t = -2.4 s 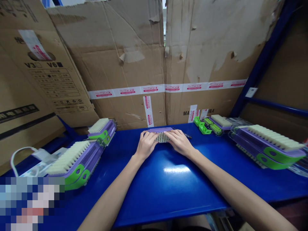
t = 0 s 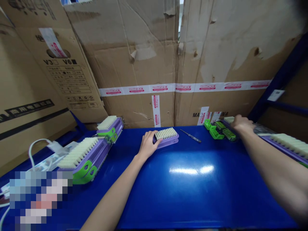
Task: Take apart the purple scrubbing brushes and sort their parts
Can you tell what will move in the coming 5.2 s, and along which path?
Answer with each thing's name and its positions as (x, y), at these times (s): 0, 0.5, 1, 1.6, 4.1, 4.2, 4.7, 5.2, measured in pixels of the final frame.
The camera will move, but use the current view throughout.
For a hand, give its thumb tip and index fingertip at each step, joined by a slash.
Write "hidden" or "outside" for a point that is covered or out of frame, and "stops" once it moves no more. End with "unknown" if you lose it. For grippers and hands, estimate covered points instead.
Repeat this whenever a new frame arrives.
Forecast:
purple brush body with white bristles: (166, 137) (167, 137) (158, 137) (158, 137) (167, 136) (166, 136) (165, 129) (191, 122)
purple brush body with white bristles: (231, 123) (214, 115) (181, 147) (177, 143) hidden hidden (239, 126) (239, 126)
left hand: (161, 139)/(158, 132) (165, 139)/(160, 129) (183, 168)/(168, 130) (184, 157)/(169, 130) (165, 144)/(158, 130) (164, 145)/(156, 129) (167, 135)/(155, 130) (171, 139)/(164, 132)
right hand: (232, 123)/(237, 119) (218, 113)/(220, 110) unknown

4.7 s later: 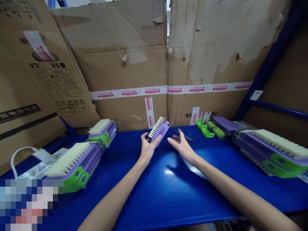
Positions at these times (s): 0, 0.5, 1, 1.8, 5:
purple brush body with white bristles: (159, 130) (183, 122) (173, 137) (204, 112) (232, 119)
left hand: (161, 136)/(149, 132) (164, 139)/(158, 133) (162, 137)/(165, 138) (161, 137)/(161, 139) (163, 139)/(161, 141)
right hand: (168, 138)/(178, 127) (187, 121)/(191, 115) (179, 131)/(171, 135) (201, 117)/(210, 105) unknown

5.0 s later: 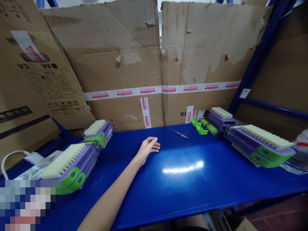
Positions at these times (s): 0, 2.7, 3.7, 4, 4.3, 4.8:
purple and green scrubbing brush: (259, 140) (259, 140) (259, 140) (256, 142) (255, 136) (181, 143)
clear plastic end cap: (229, 131) (229, 131) (229, 131) (229, 132) (229, 128) (168, 138)

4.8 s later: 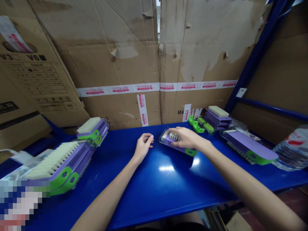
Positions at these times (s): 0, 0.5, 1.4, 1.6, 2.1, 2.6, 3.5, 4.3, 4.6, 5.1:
purple and green scrubbing brush: (178, 141) (153, 141) (152, 136) (151, 136) (151, 137) (152, 137) (146, 134) stops
clear plastic end cap: (165, 137) (159, 153) (164, 134) (163, 134) (164, 136) (163, 139) (165, 135) stops
small screwdriver: (177, 132) (177, 132) (177, 132) (177, 132) (177, 132) (177, 132) (177, 132) (175, 131) (173, 127) (169, 128)
small green brush insert: hidden (159, 151) hidden hidden hidden hidden (157, 134) stops
left hand: (154, 135)/(152, 136) (137, 128)/(140, 131) (152, 139)/(146, 131) (151, 141)/(146, 131) (151, 145)/(147, 131) (155, 145)/(151, 129) (149, 140)/(143, 129) (149, 140)/(144, 133) (147, 141)/(143, 133) (155, 138)/(151, 129)
right hand: (173, 143)/(168, 130) (168, 138)/(158, 127) (165, 142)/(163, 129) (163, 143)/(163, 127) (162, 145)/(160, 128) (161, 148)/(157, 129) (162, 139)/(164, 131) (180, 131)/(176, 129) (177, 127)/(173, 126) (174, 128)/(169, 127)

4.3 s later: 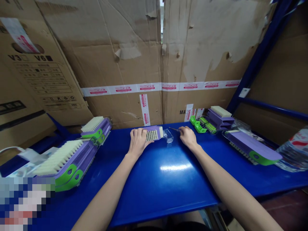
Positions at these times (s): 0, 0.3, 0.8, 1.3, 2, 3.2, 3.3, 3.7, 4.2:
purple and green scrubbing brush: (150, 133) (150, 134) (149, 133) (145, 132) (143, 133) (140, 133) stops
small screwdriver: (178, 130) (176, 127) (172, 127) (171, 128) (171, 128) (178, 128) (178, 130) stops
left hand: (151, 140)/(147, 132) (149, 140)/(145, 132) (157, 138)/(154, 128) (160, 133)/(156, 125) (159, 130)/(159, 127) (160, 129)/(159, 127) (160, 129)/(159, 127) (160, 128)/(158, 127) (158, 127)/(159, 123)
right hand: (182, 131)/(178, 129) (180, 127)/(175, 126) (176, 128)/(172, 127) (176, 129)/(170, 128) (174, 129)/(170, 130) (179, 130)/(178, 127) (180, 132)/(179, 128) (180, 133)/(180, 130) (180, 134)/(179, 131)

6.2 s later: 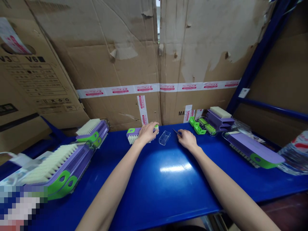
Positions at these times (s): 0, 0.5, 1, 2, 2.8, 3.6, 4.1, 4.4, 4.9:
clear plastic end cap: (165, 138) (164, 138) (168, 138) (167, 139) (172, 152) (215, 139) stops
small green brush insert: (156, 129) (157, 125) (163, 137) (164, 139) (174, 154) (216, 139) (215, 138) stops
left hand: (158, 130)/(159, 125) (159, 126)/(159, 123) (167, 139)/(166, 137) (161, 140)/(161, 141) (141, 133)/(138, 130) stops
right hand: (179, 135)/(178, 132) (163, 139)/(168, 127) (165, 142)/(166, 127) (163, 145)/(162, 132) (175, 157)/(175, 159) (218, 141)/(221, 146) (218, 140)/(219, 144) stops

